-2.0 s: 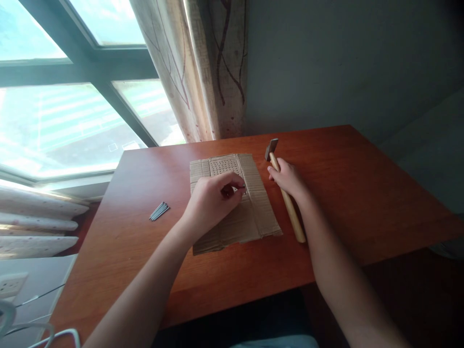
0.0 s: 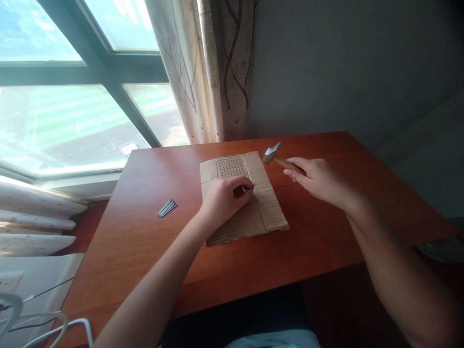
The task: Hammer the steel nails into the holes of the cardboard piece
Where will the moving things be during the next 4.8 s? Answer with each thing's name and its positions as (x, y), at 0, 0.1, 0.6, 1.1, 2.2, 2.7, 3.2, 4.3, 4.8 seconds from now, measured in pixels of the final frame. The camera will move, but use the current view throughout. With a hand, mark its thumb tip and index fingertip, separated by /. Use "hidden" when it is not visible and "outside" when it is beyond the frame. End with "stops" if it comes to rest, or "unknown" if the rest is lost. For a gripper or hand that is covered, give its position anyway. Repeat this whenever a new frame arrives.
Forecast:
wooden-handled hammer: (296, 169) (298, 173) (294, 183) (297, 182) (287, 192) (343, 147) (340, 152) (336, 155) (340, 154)
steel nail: hidden hidden hidden hidden hidden hidden hidden (173, 206) (204, 198)
left hand: (247, 192)/(252, 192) (247, 192)/(252, 192) (247, 192)/(251, 194) (247, 193)/(250, 195) (240, 200)/(239, 193) (240, 200)/(238, 193) (226, 187)/(228, 183) (172, 212)/(172, 215) (207, 201)/(201, 198)
right hand: (285, 171)/(289, 177) (288, 173)/(299, 185) (289, 185)/(295, 192) (288, 189)/(291, 193) (280, 194)/(281, 196) (324, 142)/(321, 162) (328, 144)/(324, 169) (324, 145)/(323, 169) (329, 144)/(327, 169)

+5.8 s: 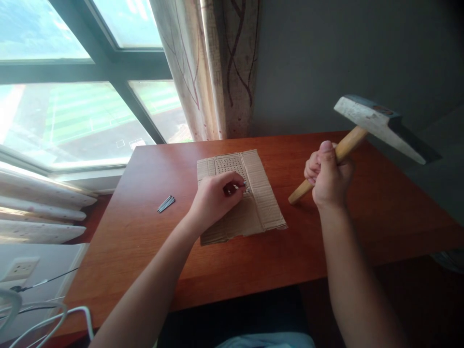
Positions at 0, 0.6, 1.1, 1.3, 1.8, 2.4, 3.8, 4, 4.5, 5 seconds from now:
wooden-handled hammer: (341, 151) (319, 156) (300, 179) (293, 184) (292, 188) (289, 188) (284, 195) (282, 196) (323, 157) (324, 158)
right hand: (332, 141)/(326, 167) (303, 153)/(310, 174) (289, 183)/(308, 198) (279, 187)/(302, 204) (277, 191)/(303, 207) (274, 190)/(298, 207) (271, 197)/(290, 211) (270, 198)/(291, 211) (302, 155)/(312, 179) (305, 153)/(312, 180)

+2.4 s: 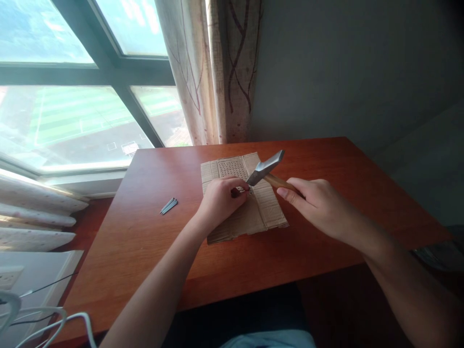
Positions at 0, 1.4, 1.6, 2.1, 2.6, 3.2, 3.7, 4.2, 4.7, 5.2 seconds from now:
wooden-handled hammer: (290, 189) (285, 195) (283, 197) (320, 161) (321, 162) (345, 165) stops
steel nail: hidden hidden hidden hidden hidden hidden hidden (171, 205) (187, 203) (242, 185)
left hand: (244, 193)/(248, 195) (237, 195)/(246, 189) (238, 195)/(246, 189) (237, 196)/(246, 190) (237, 188)/(246, 184) (169, 206)/(169, 208) (174, 209)/(172, 209) (173, 208)/(171, 211) (187, 206)/(185, 206) (239, 187)/(241, 186)
right hand: (277, 190)/(299, 206) (273, 198)/(291, 210) (272, 199)/(292, 210) (302, 159)/(311, 181) (305, 158)/(311, 181) (331, 157)/(328, 183) (333, 157)/(328, 185) (333, 157)/(330, 184) stops

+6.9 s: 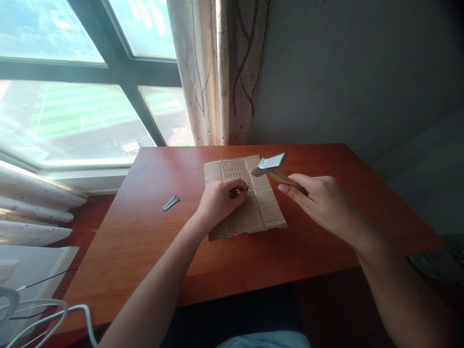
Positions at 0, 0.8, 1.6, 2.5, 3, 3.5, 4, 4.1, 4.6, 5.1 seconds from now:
wooden-handled hammer: (294, 185) (292, 184) (284, 193) (283, 194) (305, 180) (331, 164) (334, 168) stops
steel nail: hidden hidden hidden hidden hidden hidden hidden hidden (173, 201) (182, 202)
left hand: (242, 193)/(245, 194) (243, 194)/(245, 195) (241, 195)/(243, 189) (240, 196)/(243, 186) (241, 195)/(245, 190) (223, 177)/(225, 175) (175, 199)/(174, 200) (175, 201)/(172, 204) (174, 204)/(171, 209) (183, 204)/(179, 207)
right hand: (280, 188)/(300, 200) (277, 188)/(299, 202) (271, 194)/(289, 207) (271, 195)/(286, 206) unknown

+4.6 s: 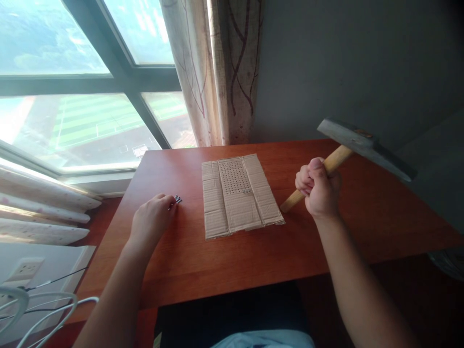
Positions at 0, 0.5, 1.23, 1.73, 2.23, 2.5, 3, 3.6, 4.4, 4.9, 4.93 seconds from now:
wooden-handled hammer: (331, 162) (330, 163) (329, 162) (329, 163) (326, 163) (329, 164) (305, 174) (278, 186) (273, 189) stops
steel nail: (175, 201) (183, 201) (237, 185) (239, 189) (240, 188) (239, 188) (240, 189) stops
left hand: (176, 204)/(173, 209) (184, 204)/(181, 207) (236, 189)/(237, 190) (235, 191)/(237, 192) (236, 191)/(237, 191) (235, 191)/(237, 191) (235, 193)/(237, 194) (236, 192)/(239, 194) (236, 193)/(237, 196) (235, 195)/(236, 189) (235, 196)/(235, 188)

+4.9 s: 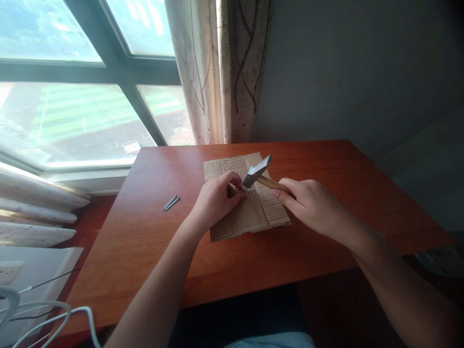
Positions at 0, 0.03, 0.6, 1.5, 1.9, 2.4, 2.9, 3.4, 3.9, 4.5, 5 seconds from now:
wooden-handled hammer: (283, 189) (283, 190) (279, 193) (329, 166) (328, 164) (345, 165) stops
steel nail: hidden hidden hidden hidden hidden hidden (173, 200) (169, 199) (168, 200) (238, 182) (241, 187)
left hand: (240, 196)/(240, 189) (239, 196)/(240, 188) (239, 196)/(240, 187) (239, 189)/(241, 185) (192, 175)/(192, 175) (176, 202)/(172, 205) (177, 204)/(174, 205) (168, 199)/(165, 200) (168, 201)/(167, 201) (237, 186)/(235, 183) (238, 190)/(240, 189)
right hand: (271, 192)/(288, 203) (270, 192)/(287, 204) (269, 196)/(284, 205) (313, 163)/(317, 184) (313, 161)/(316, 184) (331, 158)/(332, 183) stops

